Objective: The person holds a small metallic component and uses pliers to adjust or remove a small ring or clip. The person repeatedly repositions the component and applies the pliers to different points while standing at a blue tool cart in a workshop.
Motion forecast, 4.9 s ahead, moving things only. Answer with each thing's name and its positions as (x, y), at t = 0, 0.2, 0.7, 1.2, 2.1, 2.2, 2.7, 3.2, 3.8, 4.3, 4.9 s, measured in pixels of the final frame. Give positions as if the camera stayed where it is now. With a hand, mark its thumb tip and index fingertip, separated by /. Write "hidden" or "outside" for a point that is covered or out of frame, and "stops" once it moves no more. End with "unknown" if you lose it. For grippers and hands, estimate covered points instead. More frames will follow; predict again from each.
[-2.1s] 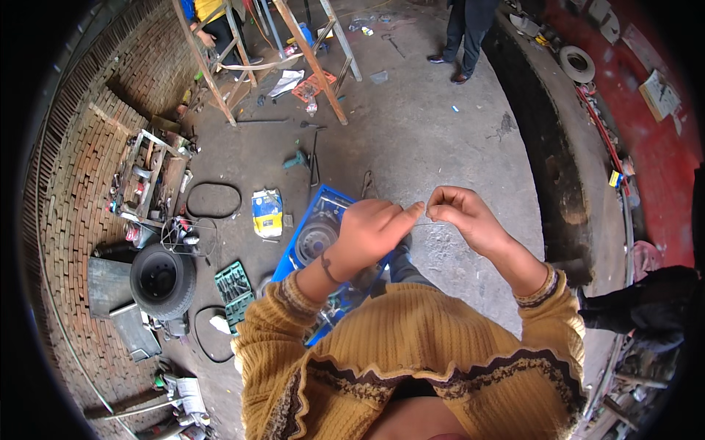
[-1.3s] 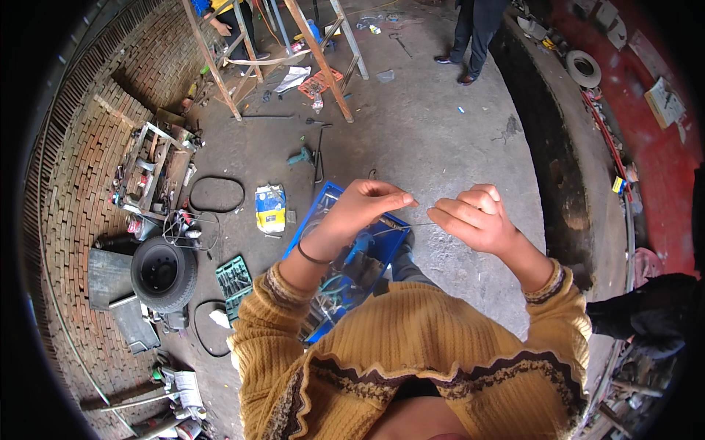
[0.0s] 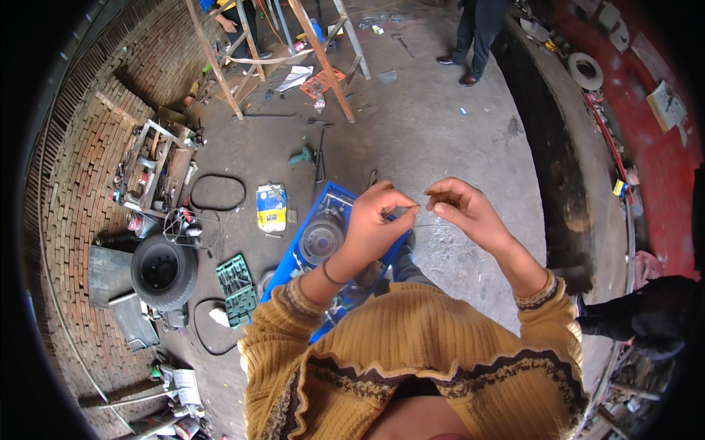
small cylindrical metal component: (416, 206) (423, 208) (402, 205) (404, 205) (424, 204) (427, 209) (431, 222) (419, 221) (413, 221) (407, 213) (408, 214)
left hand: (414, 212)/(411, 210) (420, 216)/(418, 218) (397, 202)/(409, 189) (398, 204)/(411, 198) (411, 204)/(423, 207) (409, 206)/(428, 210) (417, 219)/(442, 234) (419, 232)/(422, 215) (413, 230)/(411, 209) (402, 218)/(414, 206) (405, 229)/(404, 201)
right hand: (433, 209)/(428, 202) (429, 213)/(425, 204) (449, 187)/(448, 190) (414, 242)/(405, 232) (436, 209)/(440, 207) (438, 209)/(444, 207) (439, 216)/(442, 213) (435, 224)/(438, 219) (416, 227)/(427, 225) (417, 222)/(421, 220) (415, 226)/(418, 201)

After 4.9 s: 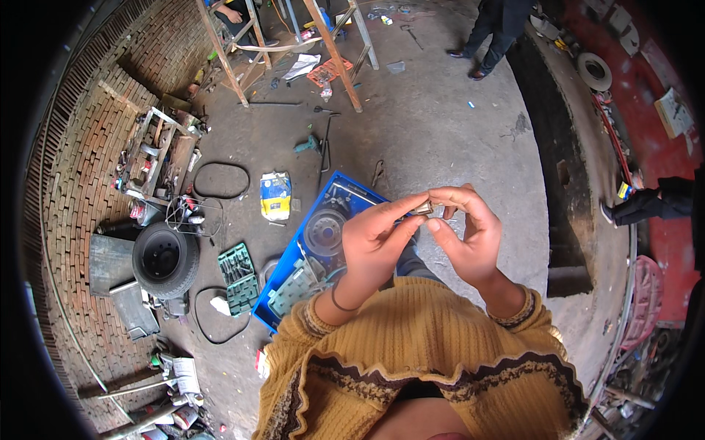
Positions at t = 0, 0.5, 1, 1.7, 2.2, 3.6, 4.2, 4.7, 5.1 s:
small cylindrical metal component: (422, 208) (428, 208) (424, 212) (421, 208) (415, 217) (255, 268) (295, 340) (329, 356) (296, 360)
left hand: (419, 223)/(418, 194) (424, 224)/(422, 194) (422, 225)/(421, 195) (422, 218)/(424, 194) (406, 219)/(426, 203) (250, 273)/(261, 256) (294, 343)/(299, 331) (326, 360)/(332, 350) (293, 362)/(299, 352)
right hand: (428, 220)/(434, 195) (437, 216)/(432, 195) (433, 216)/(420, 204) (431, 221)/(435, 212) (423, 229)/(430, 217) (399, 228)/(396, 225) (401, 277)/(400, 273) (370, 288)/(366, 284) (351, 284)/(345, 274)

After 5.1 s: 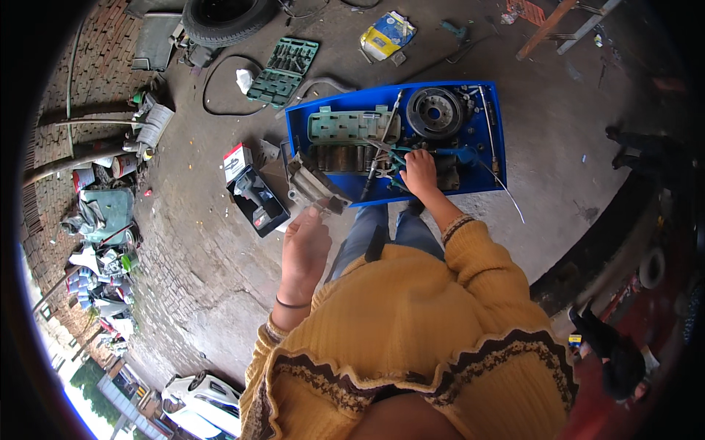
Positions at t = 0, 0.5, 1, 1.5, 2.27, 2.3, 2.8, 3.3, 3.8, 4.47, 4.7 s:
small cylindrical metal component: (317, 209) (289, 174) (333, 163) (440, 169) (561, 187) (562, 189) (548, 190) (536, 141) (554, 157) (564, 183) (564, 181)
needle-nose pliers with dark green handles: (391, 150) (387, 147) (429, 178) (506, 198) (621, 308) (623, 307) (557, 322) (589, 312) (577, 305) (564, 288) (563, 283)
left hand: (313, 211)/(327, 203) (284, 179)/(301, 173) (323, 165)/(343, 164) (434, 171)/(447, 174) (558, 188)/(565, 188) (559, 190)/(566, 190) (538, 190)/(554, 184) (533, 144)/(544, 140) (544, 156)/(561, 156) (557, 181)/(572, 185) (558, 181)/(571, 184)
right hand: (403, 171)/(407, 158) (390, 157)/(401, 157) (458, 206)/(452, 224) (484, 242)/(475, 220) (571, 312)/(551, 308) (570, 311)/(551, 309) (507, 308)/(506, 257) (532, 286)/(519, 294) (530, 278)/(519, 285) (514, 268)/(514, 243) (518, 261)/(515, 243)

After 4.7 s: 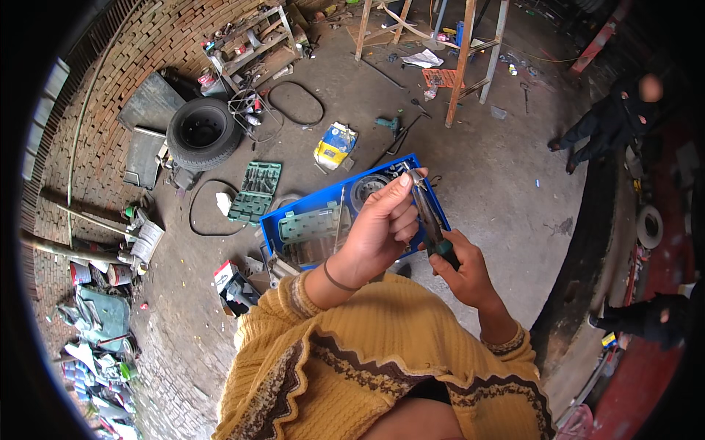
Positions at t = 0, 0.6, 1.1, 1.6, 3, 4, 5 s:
small cylindrical metal component: (413, 175) (414, 175) (418, 172) hidden (411, 168) (435, 205) (415, 189)
needle-nose pliers with dark green handles: (433, 229) (433, 228) (435, 225) (436, 224) (439, 225) (484, 203) (475, 207)
right hand: (432, 254)/(426, 244) (431, 253)/(427, 245) (430, 248)/(427, 242) (430, 249)/(433, 240) (429, 246)/(419, 240) (446, 209)/(448, 205) (454, 219)/(438, 208)

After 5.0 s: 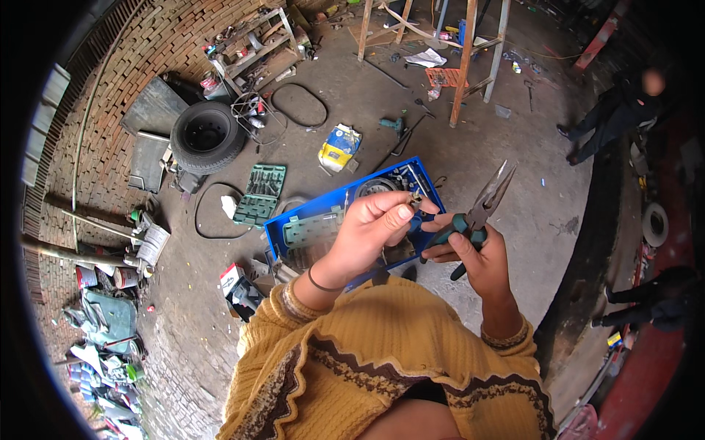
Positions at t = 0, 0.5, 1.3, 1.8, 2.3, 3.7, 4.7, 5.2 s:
small cylindrical metal component: (415, 201) (414, 201) (421, 201) (420, 200) (418, 197) (428, 203) (394, 177) (384, 173)
needle-nose pliers with dark green handles: (477, 218) (450, 251) (438, 258) (436, 256) (436, 254) (452, 258) (433, 259) (444, 229)
left hand: (409, 206)/(429, 207) (413, 213)/(428, 204) (419, 215)/(431, 197) (420, 214)/(427, 194) (419, 210)/(426, 190) (428, 216)/(437, 199) (389, 177)/(408, 177) (377, 175)/(397, 170)
right hand: (455, 230)/(440, 218) (439, 277)/(426, 271) (436, 292)/(422, 291) (436, 289)/(421, 290) (438, 285)/(422, 288) (449, 287)/(435, 293) (431, 284)/(432, 279) (465, 241)/(457, 219)

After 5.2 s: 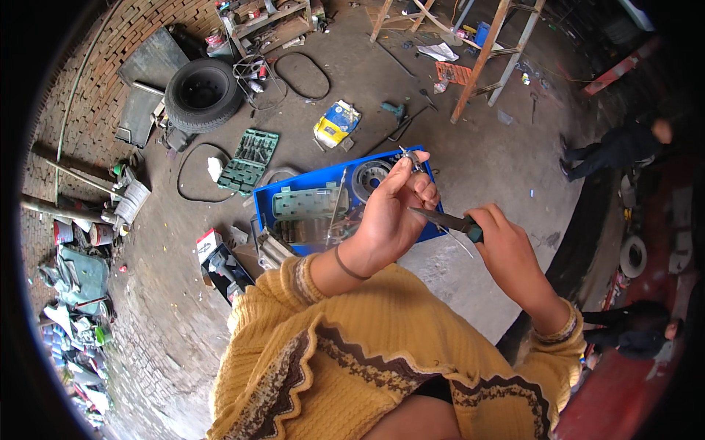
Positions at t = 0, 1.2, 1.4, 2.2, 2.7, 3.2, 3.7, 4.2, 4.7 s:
small cylindrical metal component: (411, 157) (417, 144) (419, 146) (245, 221) (230, 250) (213, 260) (222, 251) (262, 209) (384, 198)
needle-nose pliers with dark green handles: (457, 223) (480, 199) (480, 208) (400, 234) (400, 222) hidden hidden hidden hidden
second pair of pliers with teal handles: hidden hidden hidden (326, 227) (326, 227) (326, 227) (332, 215) (390, 202) (584, 264)
left hand: (404, 158)/(424, 157) (407, 145)/(430, 143) (409, 147)/(431, 145) (238, 226)/(253, 217) (225, 255)/(237, 245) (209, 268)/(221, 256) (217, 258)/(228, 249) (258, 210)/(264, 215) (381, 199)/(389, 205)
right hand: (476, 239)/(472, 216) (517, 216)/(504, 180) (518, 210)/(509, 177) (401, 243)/(399, 242) (403, 228)/(408, 223) (357, 222)/(361, 218) (354, 229)/(358, 225) (355, 199)/(353, 194) (428, 225)/(417, 225)

